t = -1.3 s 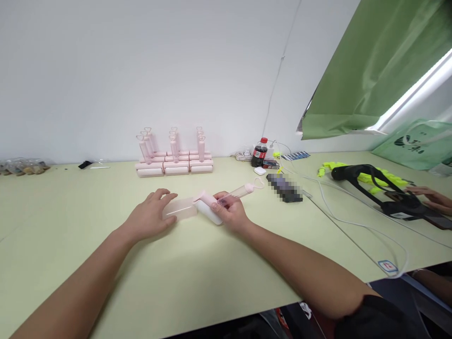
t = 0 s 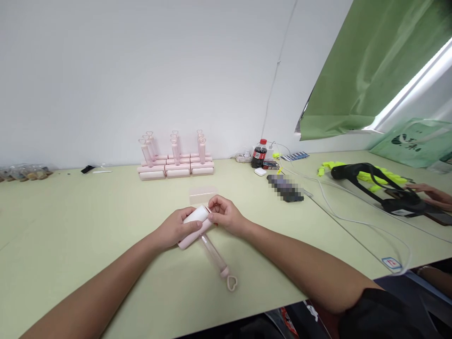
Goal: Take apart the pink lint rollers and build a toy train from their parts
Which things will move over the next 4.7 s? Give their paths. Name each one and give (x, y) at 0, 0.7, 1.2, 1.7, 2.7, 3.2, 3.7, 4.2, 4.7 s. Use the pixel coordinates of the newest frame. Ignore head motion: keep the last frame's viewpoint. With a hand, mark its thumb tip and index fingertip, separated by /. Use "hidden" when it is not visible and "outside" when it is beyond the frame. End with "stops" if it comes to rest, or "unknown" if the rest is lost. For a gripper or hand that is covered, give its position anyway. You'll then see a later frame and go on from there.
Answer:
white adhesive roll: (196, 217) (194, 220) (192, 217) (184, 201) (190, 206) (191, 208) (193, 208) (190, 203) (190, 202)
pink roller frame: (197, 234) (195, 234) (193, 237) (210, 227) (204, 229) stops
clear handle tube: (214, 254) (198, 263) (195, 266) (230, 241) stops
pink heart loop cap: (230, 280) (202, 300) (197, 305) (248, 259) (248, 253) stops
round pink end cap: hidden hidden hidden hidden (206, 209) (208, 210) (210, 209) (209, 203) (230, 189)
left hand: (204, 224)/(204, 221) (197, 225)/(203, 220) (195, 221)/(200, 214) (189, 212)/(186, 194) (187, 204)/(175, 198) (189, 207)/(173, 200) (188, 205)/(175, 201) (185, 200)/(173, 200) (185, 200)/(173, 202)
right hand: (207, 217)/(210, 209) (207, 223)/(210, 213) (206, 224)/(209, 214) (216, 207)/(215, 205) (209, 214)/(201, 202) (208, 214)/(202, 204) (211, 213)/(203, 205) (211, 208)/(204, 199) (230, 188)/(227, 187)

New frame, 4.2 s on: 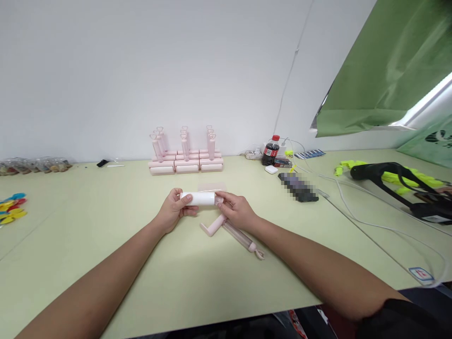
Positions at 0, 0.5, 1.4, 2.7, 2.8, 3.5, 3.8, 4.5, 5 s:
white adhesive roll: (198, 199) (199, 198) (213, 195) (231, 189) (233, 186) (235, 181) stops
round pink end cap: (218, 200) (239, 186) hidden (221, 205) (221, 205) (221, 205) (221, 205) (222, 200) (223, 198)
round pink end cap: (182, 198) (182, 198) (196, 198) (201, 207) (202, 207) (202, 207) (202, 207) (209, 201) (210, 200)
left hand: (194, 195)/(182, 195) (194, 196)/(183, 196) (198, 194)/(190, 203) (195, 211)/(198, 207) (192, 207)/(197, 201) (205, 196)/(207, 186) (208, 193)/(209, 182) (204, 201)/(209, 201) (206, 200)/(207, 202)
right hand: (219, 204)/(213, 195) (239, 185)/(236, 184) (227, 198)/(228, 200) (232, 188)/(236, 181) (235, 185)/(239, 179) (235, 189)/(240, 170) (236, 189)/(240, 173) (226, 202)/(223, 202) (225, 200)/(226, 202)

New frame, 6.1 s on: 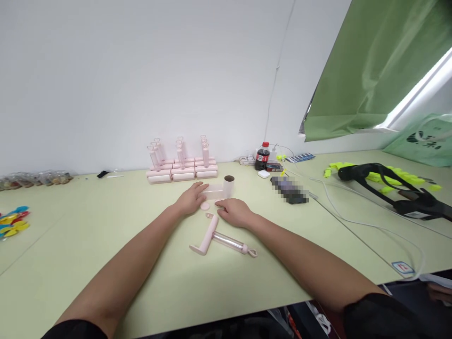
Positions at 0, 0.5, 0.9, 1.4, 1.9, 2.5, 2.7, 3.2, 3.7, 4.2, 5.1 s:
pink roller frame: (209, 234) (211, 231) (206, 226) (200, 214) (198, 216) (194, 201) (194, 194) (209, 202) (213, 209) stops
clear handle tube: (229, 242) (229, 242) (226, 240) (211, 217) (210, 215) (219, 199) (209, 211) (197, 246) (199, 241) (199, 235) (204, 217)
left hand: (204, 196)/(206, 184) (218, 229)/(206, 234) (212, 223)/(202, 231) (206, 208)/(206, 208) (206, 211)/(205, 211) (198, 201)/(195, 204) (195, 197)/(193, 201) (203, 201)/(205, 202) (211, 206)/(211, 211) (205, 204)/(211, 204) (205, 216)/(205, 216)
right hand: (220, 210)/(216, 208) (220, 209)/(220, 211) (211, 235)/(226, 234) (215, 224)/(217, 220) (214, 222)/(214, 220) (220, 204)/(222, 204) (216, 218)/(212, 217) (202, 251)/(203, 242) (203, 248)/(204, 242) (201, 241)/(202, 229) (204, 224)/(206, 221)

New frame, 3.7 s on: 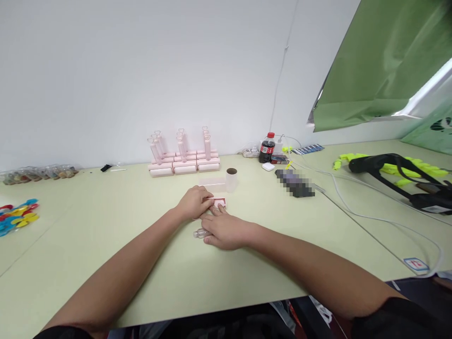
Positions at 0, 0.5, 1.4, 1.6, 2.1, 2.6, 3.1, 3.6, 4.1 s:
clear handle tube: (201, 234) (201, 227) (206, 210) (212, 211) (213, 206) (209, 203) stops
pink heart loop cap: hidden hidden hidden hidden (230, 214) (225, 210) (223, 207) stops
left hand: (213, 199)/(214, 204) (207, 198)/(213, 197) (207, 209)/(207, 209) (206, 206)/(207, 207) (198, 198)/(201, 203) (194, 195)/(196, 199) stops
right hand: (205, 240)/(207, 235) (203, 233)/(204, 222) (206, 217)/(208, 214) (208, 209)/(212, 203) (306, 183)/(301, 180) (304, 188)/(298, 184) (322, 191)/(314, 186) (306, 189)/(298, 185) (307, 184)/(297, 179)

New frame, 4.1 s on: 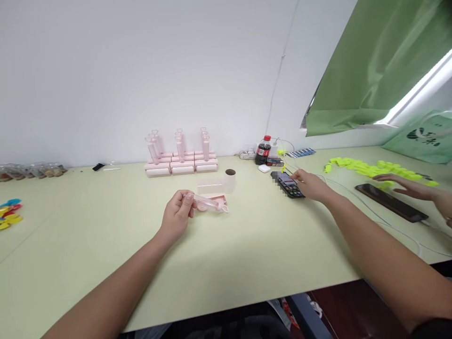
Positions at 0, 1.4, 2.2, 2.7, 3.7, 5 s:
clear handle tube: (206, 202) (205, 201) (205, 201) (205, 201) (205, 201) (206, 212)
pink heart loop cap: (222, 207) (222, 207) (222, 207) (222, 206) (223, 207) (220, 222)
right hand: (301, 186)/(292, 180) (301, 187)/(293, 183) (303, 188)/(294, 184) (302, 188)/(294, 185) (307, 197)/(299, 192) (214, 225)/(225, 231)

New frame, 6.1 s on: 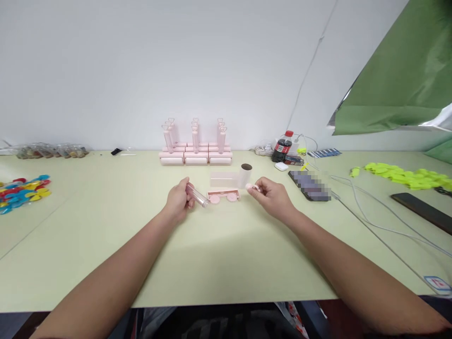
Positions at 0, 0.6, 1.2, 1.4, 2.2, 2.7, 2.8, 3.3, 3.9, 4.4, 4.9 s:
clear plastic roller cover: (224, 180) (224, 180) (224, 180) (224, 180) (231, 180) stops
pink roller frame: (224, 194) (224, 194) (224, 194) (225, 192) (230, 191) stops
clear handle tube: (198, 195) (215, 198) (257, 174) (251, 178) stops
pink heart loop cap: (251, 187) (248, 195) (247, 196) (247, 196) (247, 196) (248, 196) (249, 195) (248, 193) (250, 192) (250, 193) (247, 192)
left hand: (189, 177)/(189, 187) (204, 179)/(205, 193) (221, 194)/(217, 179) (223, 194)/(219, 175) (228, 206)/(227, 180) (228, 203)/(225, 178) (228, 202)/(225, 178) (231, 203)/(226, 176) (229, 201)/(229, 179) (236, 198)/(235, 178) (235, 197)/(233, 178)
right hand: (250, 189)/(258, 195) (248, 191)/(251, 190) (255, 177)/(259, 179) (249, 181)/(251, 179) (242, 184)/(247, 186) (245, 202)/(252, 201) (245, 202)/(251, 201) (241, 198)/(249, 190) (243, 199)/(249, 195) (248, 200)/(251, 195) (247, 195)/(252, 199)

